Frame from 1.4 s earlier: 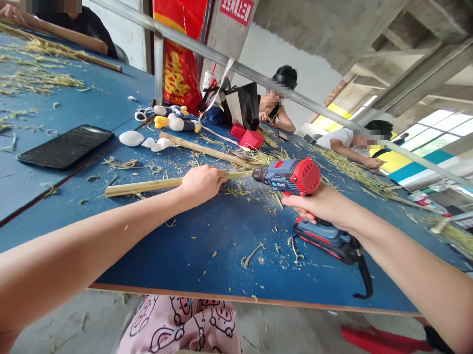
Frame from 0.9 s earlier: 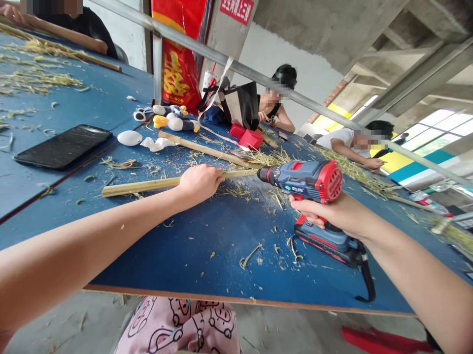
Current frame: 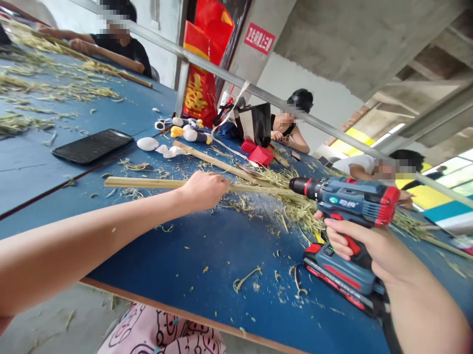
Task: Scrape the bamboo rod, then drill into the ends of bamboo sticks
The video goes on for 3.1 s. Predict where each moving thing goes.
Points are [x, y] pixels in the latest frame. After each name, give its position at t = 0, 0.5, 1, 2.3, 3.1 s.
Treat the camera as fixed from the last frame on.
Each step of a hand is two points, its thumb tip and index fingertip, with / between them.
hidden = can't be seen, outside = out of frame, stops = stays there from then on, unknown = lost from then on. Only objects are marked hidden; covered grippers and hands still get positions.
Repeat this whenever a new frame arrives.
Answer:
blue and red cordless drill: [349, 218] [372, 226] [377, 227] [378, 227] [359, 222]
greenish split bamboo stick: [196, 186] [206, 185] [216, 185] [224, 186] [214, 187]
left hand: [226, 189]/[222, 188] [221, 189]/[221, 185] [219, 188]/[222, 182] [225, 188]/[222, 186] [215, 190]/[206, 190]
right hand: [323, 215]/[322, 218] [342, 216]/[337, 213] [345, 218]/[338, 216] [349, 219]/[340, 216] [325, 223]/[321, 224]

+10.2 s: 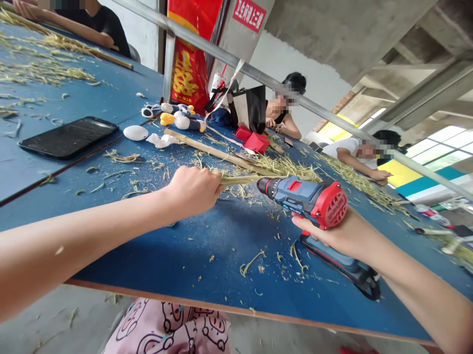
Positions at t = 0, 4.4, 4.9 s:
left hand: [221, 184]/[210, 185] [224, 192]/[219, 196] [223, 191]/[216, 198]

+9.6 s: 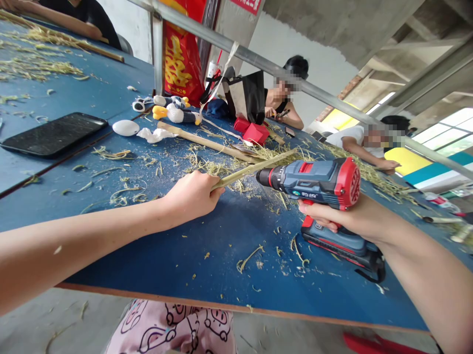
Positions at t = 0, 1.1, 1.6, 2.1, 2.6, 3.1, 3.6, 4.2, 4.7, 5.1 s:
blue and red cordless drill: hidden hidden [321, 195] [332, 197] [391, 173] [377, 190] stops
greenish split bamboo stick: [220, 183] [222, 183] [220, 180] [212, 172] [219, 162] [226, 162] [239, 154] [245, 162] [251, 160] [259, 165]
left hand: [219, 189]/[214, 195] [221, 188]/[215, 195] [220, 184]/[214, 191] [215, 176]/[206, 185] [211, 167]/[212, 161] [202, 169]/[188, 167] [194, 153]/[183, 155] [207, 159]/[187, 159] [188, 159]/[186, 158] [201, 164]/[197, 163]

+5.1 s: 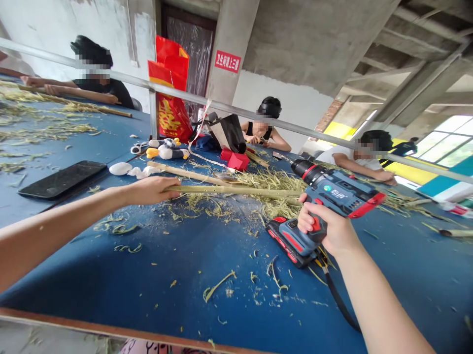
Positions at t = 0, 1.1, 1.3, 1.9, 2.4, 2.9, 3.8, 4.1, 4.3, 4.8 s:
tan split bamboo stick: [195, 176] [210, 163] [201, 170] [192, 183] [187, 190] [195, 185] [187, 207] [171, 210] [158, 212] [161, 211]
left hand: [181, 193]/[180, 192] [185, 155]/[187, 145] [171, 170]/[175, 159] [172, 183]/[176, 178] [174, 193]/[179, 185] [178, 187]/[190, 179] [227, 205]/[222, 202] unknown
right hand: [304, 203]/[301, 201] [304, 203]/[301, 201] [303, 203]/[301, 202] [303, 203]/[301, 201] [302, 203]/[301, 202] [303, 203]/[301, 202] [304, 203]/[301, 202] [303, 203]/[301, 202] [302, 202]/[301, 201] [301, 208]/[319, 218]

